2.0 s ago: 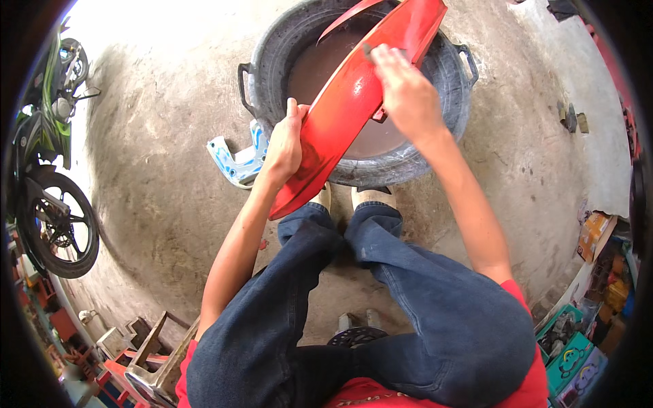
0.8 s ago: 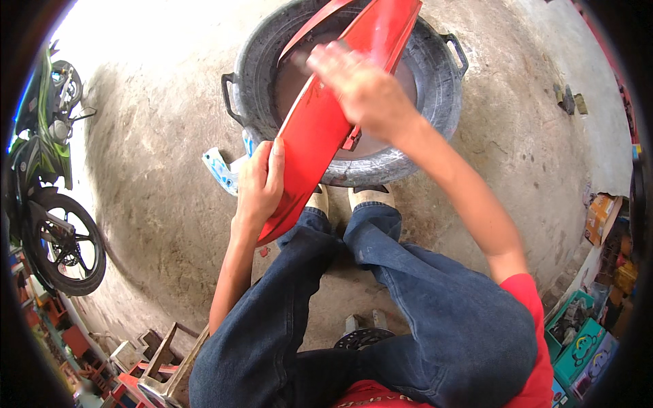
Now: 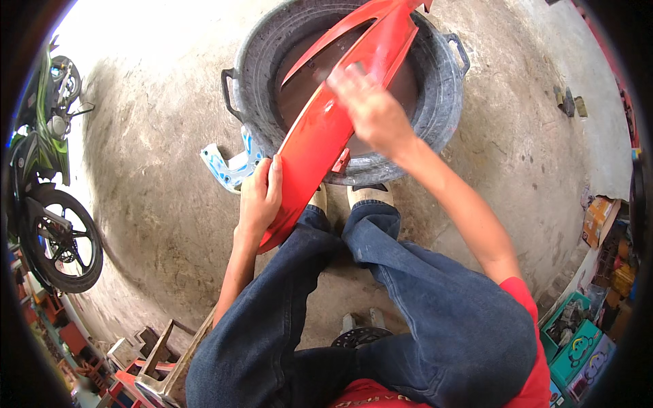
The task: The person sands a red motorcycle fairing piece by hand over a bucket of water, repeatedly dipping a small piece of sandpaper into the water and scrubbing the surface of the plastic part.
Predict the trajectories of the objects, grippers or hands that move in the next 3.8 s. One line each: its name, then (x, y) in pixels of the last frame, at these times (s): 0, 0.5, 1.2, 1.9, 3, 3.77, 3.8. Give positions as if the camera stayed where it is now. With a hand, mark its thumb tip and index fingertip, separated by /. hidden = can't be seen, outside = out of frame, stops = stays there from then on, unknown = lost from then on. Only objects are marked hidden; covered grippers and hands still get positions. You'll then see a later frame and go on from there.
red motorcycle fairing: (330, 120) (323, 138) (331, 120) (336, 117) stops
small gray sandpaper piece: (332, 73) (315, 107) (338, 60) (357, 76) (353, 63) (375, 46) (363, 57)
left hand: (277, 162)/(276, 174) (291, 146)/(278, 129) (308, 114)/(307, 111) (307, 110)/(307, 110) (305, 113)/(305, 113) (310, 110)/(310, 111) (310, 109)/(309, 112)
right hand: (349, 102)/(332, 77) (336, 129)/(311, 110) (353, 83)/(340, 60) (368, 100)/(358, 76) (359, 83)/(354, 62) (374, 74)/(368, 53) (370, 78)/(363, 55)

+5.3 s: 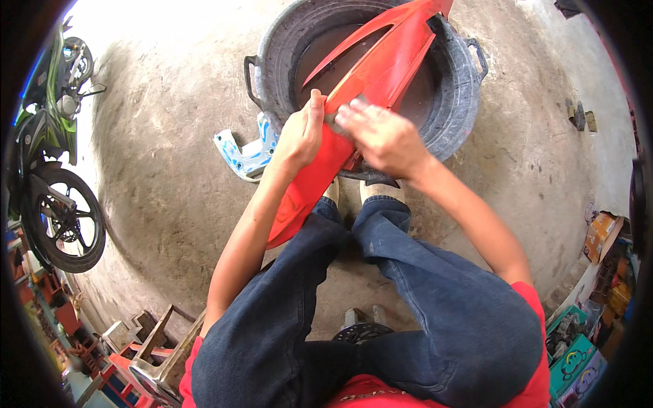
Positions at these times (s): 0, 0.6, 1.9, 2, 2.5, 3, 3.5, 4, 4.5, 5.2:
red motorcycle fairing: (354, 94) (355, 107) (355, 106) (357, 106) (354, 106) (355, 94) (353, 106) (350, 112) (359, 105) (352, 106)
small gray sandpaper piece: (339, 117) (376, 41) (385, 58) (391, 54) (364, 63) (333, 116) (338, 138) (358, 96) (379, 52) (329, 134)
right hand: (357, 132)/(340, 116) (390, 59)/(379, 39) (395, 74)/(386, 57) (394, 74)/(388, 55) (375, 85)/(364, 65) (352, 131)/(328, 116) (362, 156)/(338, 146) (373, 112)/(358, 95) (388, 75)/(378, 56) (349, 155)/(327, 147)

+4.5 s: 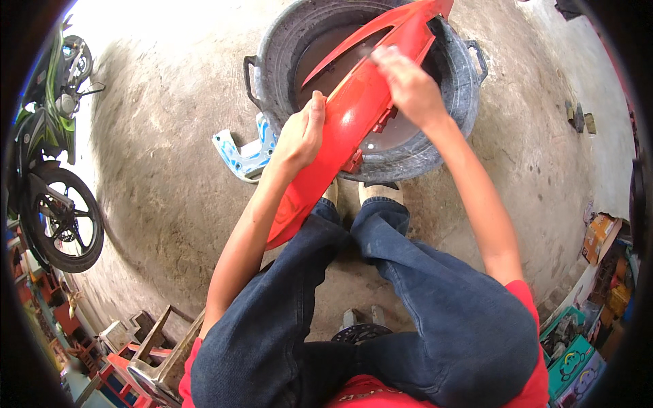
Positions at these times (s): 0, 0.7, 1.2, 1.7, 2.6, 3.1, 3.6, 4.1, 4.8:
red motorcycle fairing: (353, 107) (347, 108) (346, 113) (352, 108) (353, 110) (348, 111) (357, 91) (349, 106) (353, 107)
small gray sandpaper piece: (373, 54) (324, 136) (349, 82) (373, 60) (374, 54) (359, 56) (331, 116) (329, 132) (373, 41)
left hand: (316, 95)/(324, 107) (308, 97)/(318, 106) (309, 96)/(321, 109) (313, 95)/(323, 111) (313, 95)/(323, 105) (309, 97)/(320, 108) (306, 100)/(317, 105) (303, 98)/(315, 101) (314, 95)/(324, 105)
right hand: (382, 77)/(372, 57) (344, 157)/(322, 149) (367, 100)/(350, 89) (385, 81)/(373, 63) (387, 77)/(378, 56) (375, 81)/(362, 62) (349, 136)/(335, 115) (342, 160)/(324, 145) (385, 59)/(376, 45)

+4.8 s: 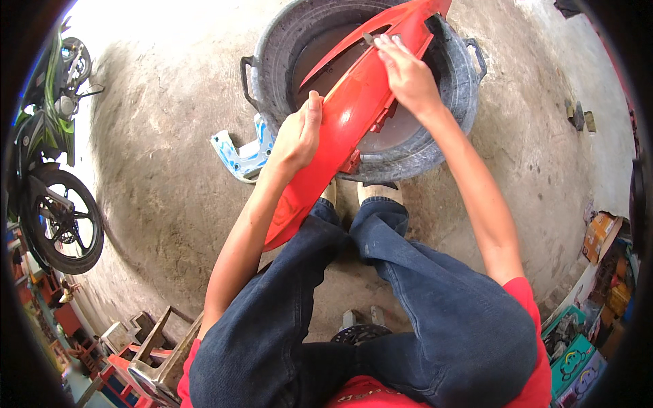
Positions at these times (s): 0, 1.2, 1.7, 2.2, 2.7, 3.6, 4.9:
red motorcycle fairing: (351, 107) (346, 112) (352, 110) (346, 117) (352, 115) (345, 119) (351, 113)
small gray sandpaper piece: (371, 41) (329, 72) (360, 47) (324, 89) (337, 76) (360, 100) (374, 80)
right hand: (384, 59)/(375, 44) (351, 85)/(337, 73) (369, 53)/(366, 48) (331, 93)/(339, 88) (354, 88)/(337, 74) (371, 124)/(356, 101) (392, 108)/(379, 83)

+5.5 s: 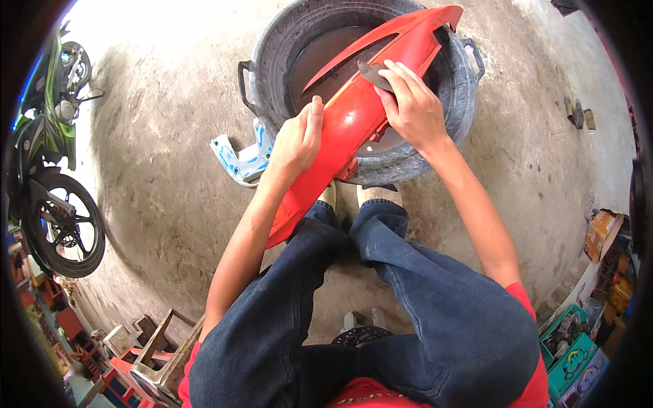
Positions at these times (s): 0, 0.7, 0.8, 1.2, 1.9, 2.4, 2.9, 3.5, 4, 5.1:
red motorcycle fairing: (353, 113) (349, 114) (343, 121) (339, 129) (354, 112) (347, 114) (352, 94) (348, 114) (340, 124) (352, 99)
small gray sandpaper piece: (374, 75) (370, 69) (350, 100) (342, 109) (399, 52) (363, 93) (335, 118) (351, 84) (347, 105) (330, 121)
right hand: (382, 89)/(382, 66) (386, 92)/(371, 67) (373, 119)/(354, 95) (365, 128)/(347, 102) (404, 73)/(400, 59) (370, 116)/(361, 95) (359, 129)/(344, 110) (370, 108)/(351, 83) (363, 117)/(344, 96) (346, 132)/(337, 108)

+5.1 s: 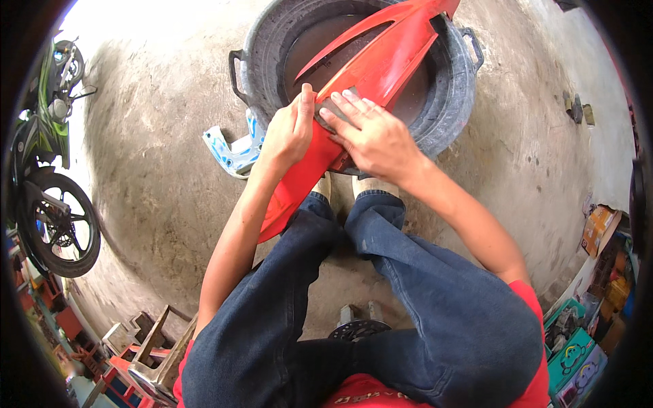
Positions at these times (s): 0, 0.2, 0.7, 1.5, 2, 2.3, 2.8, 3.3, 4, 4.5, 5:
red motorcycle fairing: (353, 87) (356, 100) (357, 82) (342, 108) (361, 82) (359, 99) (357, 99) (358, 100) (359, 89) (351, 96) (353, 95)
small gray sandpaper piece: (330, 109) (380, 56) (332, 108) (350, 81) (335, 113) (415, 25) (415, 32) (402, 26) (344, 103) (337, 119) (334, 125)
left hand: (308, 89)/(315, 101) (313, 86)/(321, 98) (305, 88)/(313, 104) (309, 87)/(317, 105) (310, 88)/(318, 105) (314, 85)/(322, 99) (311, 86)/(319, 99) (312, 86)/(320, 99) (323, 96)/(319, 100) (315, 94)/(316, 102) (314, 96)/(318, 95)
right hand: (346, 121)/(337, 96) (378, 79)/(376, 55) (351, 129)/(335, 104) (362, 105)/(342, 83) (353, 132)/(325, 115) (415, 41)/(410, 20) (418, 52)/(414, 33) (406, 50)/(405, 29) (351, 132)/(328, 108) (350, 149)/(324, 130) (357, 148)/(331, 129)

